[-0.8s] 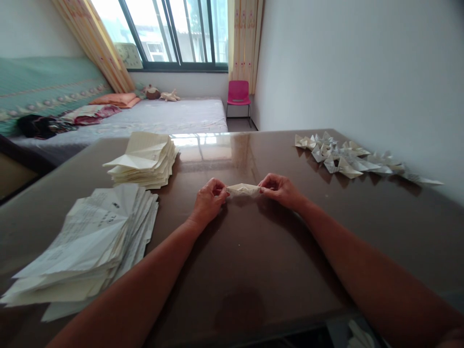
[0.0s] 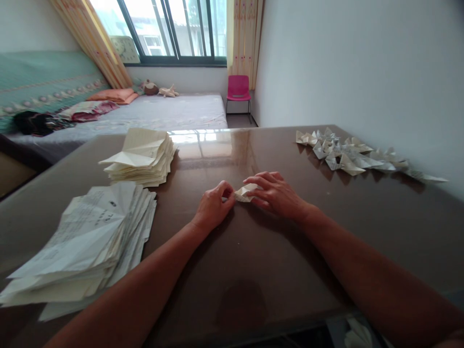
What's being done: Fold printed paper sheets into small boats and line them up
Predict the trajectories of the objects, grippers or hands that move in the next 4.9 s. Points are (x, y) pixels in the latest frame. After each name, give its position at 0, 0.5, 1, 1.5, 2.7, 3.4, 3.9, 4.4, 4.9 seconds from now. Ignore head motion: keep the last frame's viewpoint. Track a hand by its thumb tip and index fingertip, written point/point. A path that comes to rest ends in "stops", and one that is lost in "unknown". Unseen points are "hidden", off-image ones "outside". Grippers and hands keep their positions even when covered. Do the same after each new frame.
small cream paper boat: (245, 193) (243, 196) (242, 201) (241, 206) (248, 195) (249, 194) (245, 191) (246, 197) (249, 205)
left hand: (234, 196)/(233, 197) (232, 196)/(233, 197) (238, 196)/(240, 194) (240, 200)/(241, 202) (241, 203)/(241, 196) (244, 198)/(243, 196) (241, 200)/(238, 197) (244, 201)/(242, 204) (241, 207)/(243, 202)
right hand: (253, 200)/(247, 198) (253, 202)/(255, 203) (253, 204)/(251, 206) (247, 209)/(249, 206) (255, 206)/(249, 189) (252, 198)/(250, 194) (254, 193)/(254, 191) (248, 200)/(249, 201) (257, 205)/(254, 198)

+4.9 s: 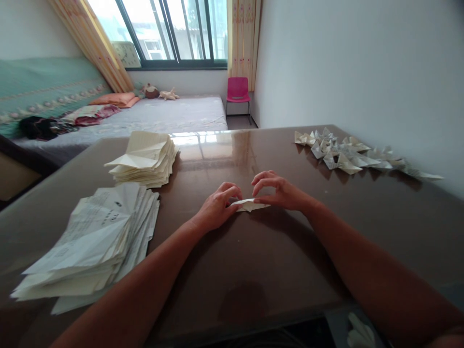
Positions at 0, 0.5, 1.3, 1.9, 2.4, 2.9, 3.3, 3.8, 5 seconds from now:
small cream paper boat: (249, 204) (247, 204) (248, 203) (246, 201) (243, 202) (300, 160) (307, 150) (311, 152) (311, 152)
left hand: (241, 206)/(243, 201) (236, 204)/(244, 202) (243, 206)/(242, 202) (246, 211)/(243, 197) (243, 210)/(242, 197) (237, 198)/(238, 189) (232, 195)/(237, 192) (234, 194)/(238, 195) (127, 202)/(117, 201)
right hand: (256, 203)/(253, 197) (257, 205)/(248, 200) (247, 204)/(250, 203) (248, 204)/(245, 199) (246, 204)/(245, 200) (301, 161)/(301, 164) (305, 147)/(308, 148) (317, 134)/(319, 140) (266, 196)/(261, 193)

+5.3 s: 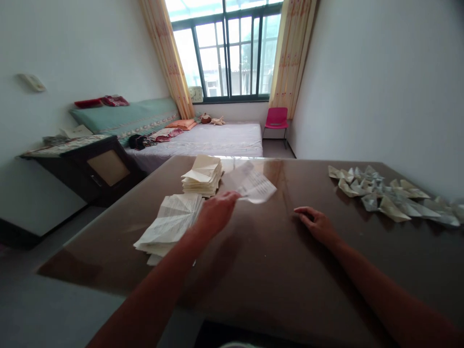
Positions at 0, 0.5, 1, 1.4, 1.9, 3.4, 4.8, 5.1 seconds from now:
white printed paper sheet: (249, 183) (274, 213) (269, 205) (269, 204) (269, 208) stops
left hand: (231, 203)/(235, 199) (262, 222)/(262, 225) (258, 211)/(256, 199) (257, 210)/(255, 193) (258, 211)/(261, 210) (265, 224)/(275, 217) (258, 218)/(259, 211) (261, 219)/(266, 213)
right hand: (300, 216)/(295, 213) (291, 203)/(284, 199) (282, 206)/(280, 208) (283, 210)/(278, 201) (284, 213)/(282, 214) (284, 210)/(282, 211) (287, 217)/(284, 216) (280, 217)/(280, 219)

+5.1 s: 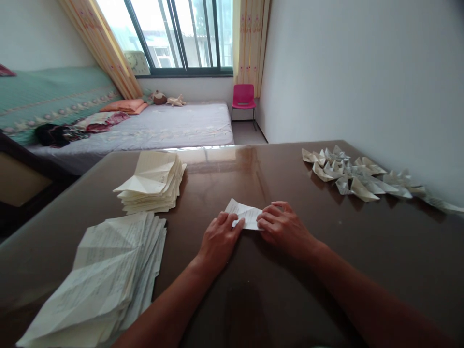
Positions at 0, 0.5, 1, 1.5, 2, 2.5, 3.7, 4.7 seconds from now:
white printed paper sheet: (244, 216) (252, 225) (252, 221) (249, 221) (250, 221) (254, 213) (242, 218) (240, 214)
left hand: (238, 231)/(244, 221) (241, 232)/(248, 228) (240, 225)/(241, 232) (240, 225)/(238, 232) (239, 224)/(236, 230) (229, 226)/(242, 209) (245, 256)/(241, 232) (231, 233)/(233, 232)
right hand: (261, 226)/(261, 227) (265, 232)/(256, 232) (259, 221)/(260, 220) (258, 219)/(255, 218) (258, 218)/(255, 219) (268, 213)/(269, 217) (246, 279)/(243, 230) (267, 221)/(253, 210)

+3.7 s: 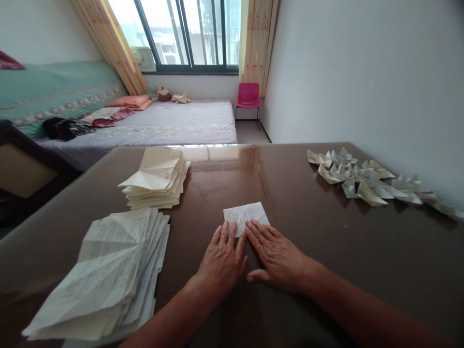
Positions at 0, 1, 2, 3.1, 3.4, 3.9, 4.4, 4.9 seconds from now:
left hand: (248, 256)/(244, 232) (234, 233)/(237, 232) (234, 250)/(241, 241) (238, 254)/(239, 232) (244, 261)/(245, 233) (245, 260)/(246, 236) (243, 260)/(244, 236) (238, 254)/(239, 235)
right hand: (249, 280)/(247, 231) (271, 222)/(258, 211) (254, 221)/(256, 220) (249, 213)/(252, 214) (250, 213)/(253, 213) (251, 210)/(251, 205) (251, 268)/(252, 229) (246, 266)/(248, 229)

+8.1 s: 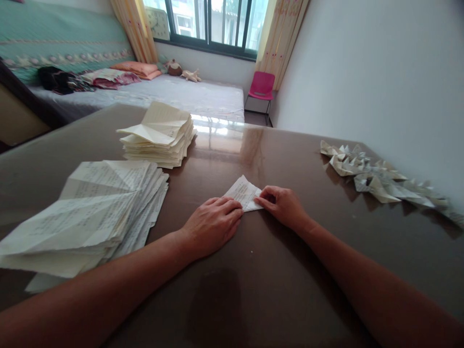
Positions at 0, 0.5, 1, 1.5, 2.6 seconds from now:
white printed paper sheet: (244, 194) (244, 195) (244, 194) (245, 193) (240, 203)
left hand: (241, 221)/(245, 216) (246, 226)/(253, 210) (245, 226)/(252, 211) (245, 226)/(252, 211) (227, 227)/(240, 222)
right hand: (257, 199)/(262, 203) (256, 200)/(263, 203) (256, 199)/(262, 203) (264, 213)/(255, 208) (258, 210)/(248, 205)

